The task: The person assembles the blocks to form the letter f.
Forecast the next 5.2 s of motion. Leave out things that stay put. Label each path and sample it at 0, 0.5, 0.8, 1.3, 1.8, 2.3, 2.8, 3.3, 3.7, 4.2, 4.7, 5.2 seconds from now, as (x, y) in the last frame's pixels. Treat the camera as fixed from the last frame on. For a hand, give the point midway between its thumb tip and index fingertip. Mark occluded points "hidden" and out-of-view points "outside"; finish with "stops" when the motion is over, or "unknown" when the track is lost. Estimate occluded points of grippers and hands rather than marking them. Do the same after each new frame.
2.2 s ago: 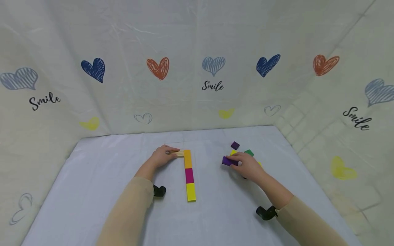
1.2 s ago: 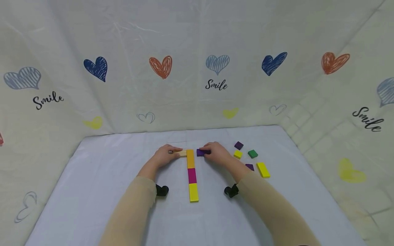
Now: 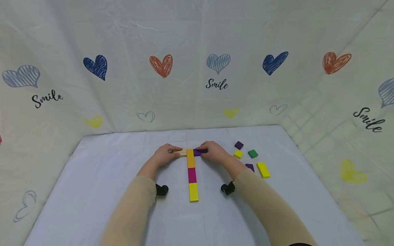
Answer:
long dark purple block: (250, 167) (250, 167) (250, 167) (250, 167) (250, 167) (250, 167) (250, 172) (249, 172) (248, 172) (245, 167) (228, 157) (206, 145)
right hand: (204, 153) (203, 152) (204, 151) (219, 151) (246, 163) (255, 170) (253, 172) (252, 172) (252, 169) (249, 162) (233, 152) (211, 141)

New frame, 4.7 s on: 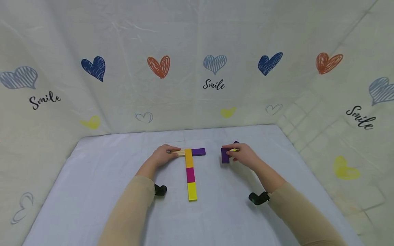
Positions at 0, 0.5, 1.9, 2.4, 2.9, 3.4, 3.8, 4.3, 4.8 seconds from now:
long dark purple block: (225, 156) (204, 145) (187, 142) stops
right hand: (230, 151) (209, 141) (192, 138) (191, 140) (191, 140) (191, 139) (195, 137) (211, 140) (243, 152)

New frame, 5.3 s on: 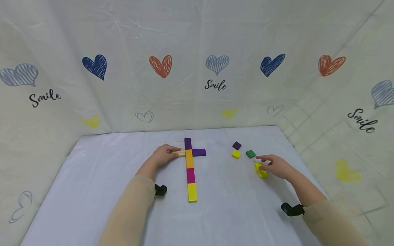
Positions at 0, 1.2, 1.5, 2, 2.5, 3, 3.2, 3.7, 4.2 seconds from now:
long yellow block: (260, 170) (259, 168) (255, 161) (235, 145) (209, 134) (196, 131) (193, 131) stops
right hand: (262, 165) (263, 163) (259, 155) (241, 140) (216, 129) (202, 127) (200, 126) (198, 128) (197, 130)

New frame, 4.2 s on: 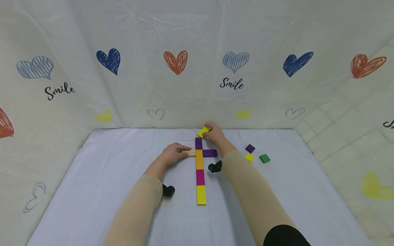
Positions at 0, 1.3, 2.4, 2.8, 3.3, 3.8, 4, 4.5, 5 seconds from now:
small purple square block: (250, 148) (250, 148) (250, 148) (250, 148) (250, 149) (250, 145) (248, 142) (233, 135) (217, 132)
right hand: (209, 129) (211, 129) (238, 136) (256, 144) (256, 149) (256, 146) (253, 143) (238, 136) (222, 132)

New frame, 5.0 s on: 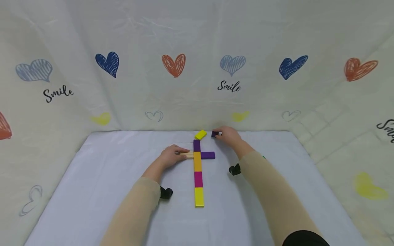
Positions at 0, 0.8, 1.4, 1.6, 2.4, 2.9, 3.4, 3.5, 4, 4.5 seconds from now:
small yellow square block: (247, 160) (247, 160) (247, 160) (247, 160) (247, 160) (247, 160) (247, 160) (246, 160) (245, 157) (240, 147)
right hand: (220, 134) (216, 133) (215, 132) (215, 132) (227, 137) (246, 152) (252, 160) (253, 161) (251, 157) (245, 149)

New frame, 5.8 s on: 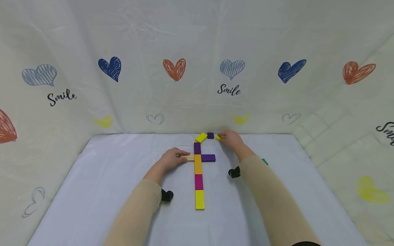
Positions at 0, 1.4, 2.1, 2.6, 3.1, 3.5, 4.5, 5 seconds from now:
small green square block: (265, 161) (265, 161) (265, 161) (265, 161) (263, 163) (263, 163) (243, 151) (227, 144)
right hand: (225, 138) (228, 137) (251, 146) (265, 158) (267, 163) (267, 163) (247, 151) (231, 145)

